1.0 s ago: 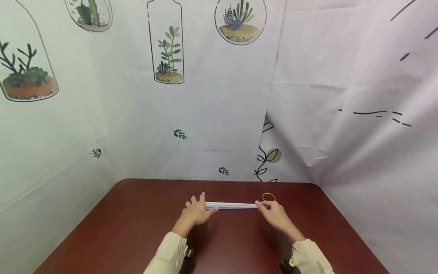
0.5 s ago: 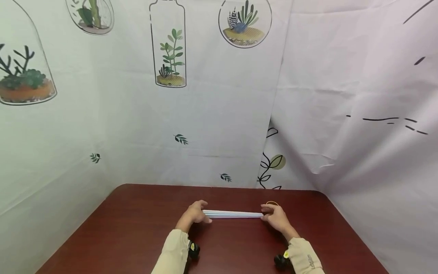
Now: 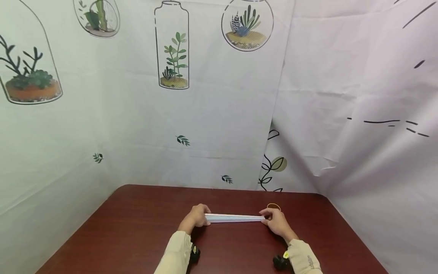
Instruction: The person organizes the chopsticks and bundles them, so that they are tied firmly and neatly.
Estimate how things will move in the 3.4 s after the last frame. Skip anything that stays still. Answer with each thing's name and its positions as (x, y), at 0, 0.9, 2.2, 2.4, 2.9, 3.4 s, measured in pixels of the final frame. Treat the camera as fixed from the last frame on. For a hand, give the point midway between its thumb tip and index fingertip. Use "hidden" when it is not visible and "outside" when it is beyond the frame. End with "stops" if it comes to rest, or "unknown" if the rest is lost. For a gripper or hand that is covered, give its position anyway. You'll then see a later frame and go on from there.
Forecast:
bundle of pastel chopsticks: (235, 218) (237, 221) (240, 202) (246, 197) (254, 196) (254, 196)
left hand: (206, 222) (206, 227) (215, 204) (218, 197) (224, 201) (224, 201)
right hand: (259, 220) (259, 226) (263, 208) (267, 200) (280, 200) (282, 201)

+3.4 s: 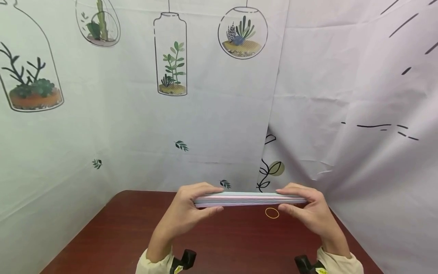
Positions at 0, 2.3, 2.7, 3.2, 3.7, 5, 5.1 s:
bundle of pastel chopsticks: (249, 199) (236, 190) (237, 190) (237, 191) (241, 196) stops
yellow rubber band: (272, 213) (262, 210) (273, 196) (287, 191) (275, 197) (258, 194) (255, 193)
left hand: (220, 204) (206, 198) (206, 196) (208, 196) (212, 198) stops
right hand: (277, 204) (264, 208) (275, 191) (278, 188) (268, 198) (252, 202) (249, 201)

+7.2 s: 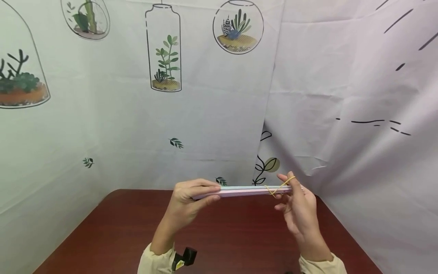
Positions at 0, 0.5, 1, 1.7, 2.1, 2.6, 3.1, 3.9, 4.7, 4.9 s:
bundle of pastel chopsticks: (244, 191) (233, 186) (240, 188) (253, 189) (251, 191) (250, 194) (252, 201) (253, 201) (262, 204) (267, 206)
yellow rubber band: (279, 186) (268, 182) (258, 186) (284, 194) (292, 192) (292, 190) (287, 195) (278, 201) (281, 203) hidden
left hand: (216, 197) (207, 194) (212, 195) (220, 197) (221, 201) (220, 205) (226, 209) (218, 207) (229, 209) (234, 211)
right hand: (283, 175) (265, 183) (249, 191) (284, 186) (302, 185) (306, 180) (288, 192) (280, 207) (272, 207) (264, 208)

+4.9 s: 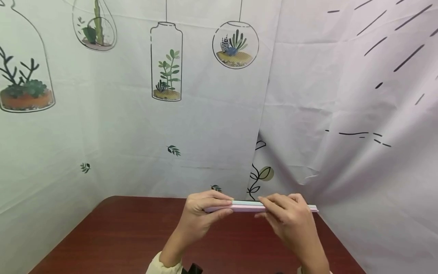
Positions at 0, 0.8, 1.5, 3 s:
bundle of pastel chopsticks: (260, 207) (263, 211) (261, 212) (248, 204)
yellow rubber band: hidden hidden (258, 212) (248, 204)
left hand: (229, 212) (231, 214) (229, 214) (217, 207)
right hand: (257, 209) (249, 213) (258, 215) (271, 208)

